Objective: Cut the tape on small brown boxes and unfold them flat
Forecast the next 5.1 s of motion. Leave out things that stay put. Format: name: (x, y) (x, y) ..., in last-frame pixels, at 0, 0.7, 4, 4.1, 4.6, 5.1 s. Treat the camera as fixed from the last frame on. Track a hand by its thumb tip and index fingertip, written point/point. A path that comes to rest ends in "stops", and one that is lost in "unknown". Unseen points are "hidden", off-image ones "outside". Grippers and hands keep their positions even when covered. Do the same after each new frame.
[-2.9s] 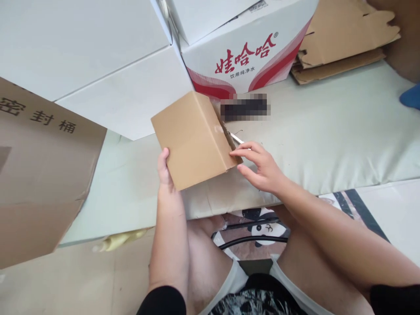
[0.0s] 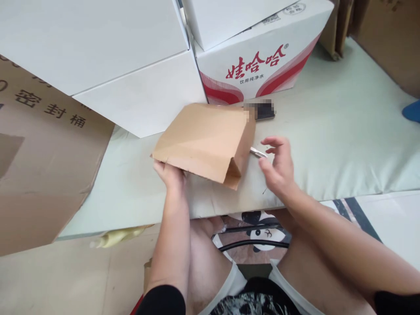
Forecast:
small brown cardboard box: (205, 143) (240, 131) (221, 171) (214, 170) (227, 153) (208, 129)
left hand: (170, 145)/(173, 145) (198, 150)/(196, 142) (191, 203)/(174, 174) (183, 190)/(162, 160) (196, 160)/(187, 151) (177, 149)/(170, 147)
right hand: (258, 157)/(263, 140) (262, 148)/(276, 125) unknown

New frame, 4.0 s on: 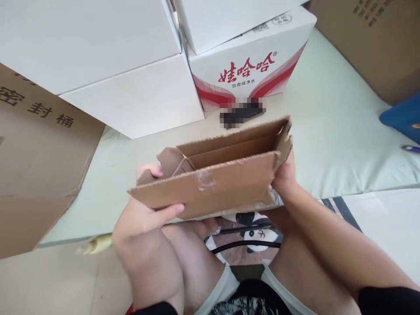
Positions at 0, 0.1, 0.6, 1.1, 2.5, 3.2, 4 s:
small brown cardboard box: (213, 173) (207, 172) (221, 155) (202, 131) (324, 74) stops
small brown cardboard box: hidden hidden hidden hidden hidden (19, 123) (86, 104)
left hand: (182, 206)/(164, 176) (173, 192)/(152, 162) (188, 162)/(180, 153) (170, 151)/(163, 149) (179, 158)/(179, 162) (138, 170)/(135, 170) (93, 181)/(100, 183)

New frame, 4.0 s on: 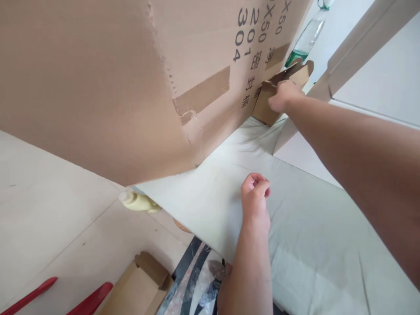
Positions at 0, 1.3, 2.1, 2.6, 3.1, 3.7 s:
left hand: (272, 181)/(260, 182) (394, 223)/(374, 209) outside outside unknown

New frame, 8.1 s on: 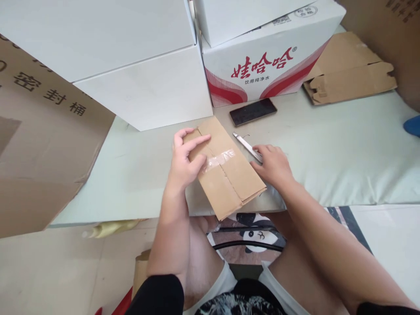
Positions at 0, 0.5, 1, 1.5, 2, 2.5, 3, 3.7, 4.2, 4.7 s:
small brown cardboard box: (223, 168) (225, 168) (238, 169) stops
white utility knife: (249, 148) (295, 126) (302, 177) (289, 176) (285, 176) (298, 181) (291, 178) (280, 179) (280, 177) (286, 183)
left hand: (203, 156)/(209, 139) (198, 152)/(208, 139) (213, 154)/(218, 141) (212, 156)/(216, 142) stops
right hand: (254, 161)/(252, 151) (310, 112)/(313, 124) (285, 164)/(283, 170) (274, 163)/(266, 171) (271, 163)/(259, 174) (280, 171)/(273, 182) (281, 167)/(270, 180) (268, 165)/(252, 173) (269, 163)/(253, 172) (273, 168)/(261, 181)

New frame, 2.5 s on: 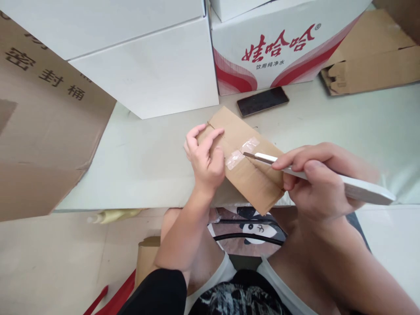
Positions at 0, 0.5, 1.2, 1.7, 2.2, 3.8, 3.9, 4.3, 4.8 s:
white utility knife: (316, 176) (310, 172) (297, 172) (298, 171) (304, 178) (292, 130) (290, 132) (283, 136) (330, 163)
left hand: (216, 147)/(222, 132) (216, 147)/(221, 131) (216, 147)/(222, 131) (216, 148)/(221, 132) (215, 148)/(221, 132) (212, 144)/(219, 128) (212, 144)/(219, 128) (211, 143)/(220, 129) (196, 136)/(195, 118)
right hand: (295, 164)/(288, 176) (300, 159)/(284, 173) (284, 157)/(264, 165) (285, 155)/(265, 164) (289, 160)/(274, 174) (295, 135)/(285, 139) unknown

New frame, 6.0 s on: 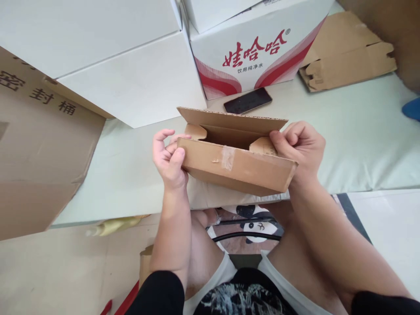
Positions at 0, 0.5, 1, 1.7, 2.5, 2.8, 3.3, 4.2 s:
small brown cardboard box: (233, 153) (233, 158) (233, 160) (232, 167) (236, 164) (240, 159) (223, 131) (218, 123)
left hand: (182, 148)/(171, 135) (190, 159)/(197, 149) (187, 166)/(192, 144) (178, 171)/(182, 150) (181, 151)/(169, 141) (205, 180)/(183, 133) (188, 157)/(162, 134) (162, 135)/(174, 136)
right hand: (269, 132)/(291, 148) (265, 146)/(250, 149) (272, 148)/(251, 153) (302, 158)/(264, 152) (321, 137)/(292, 162) (303, 128)/(293, 152) unknown

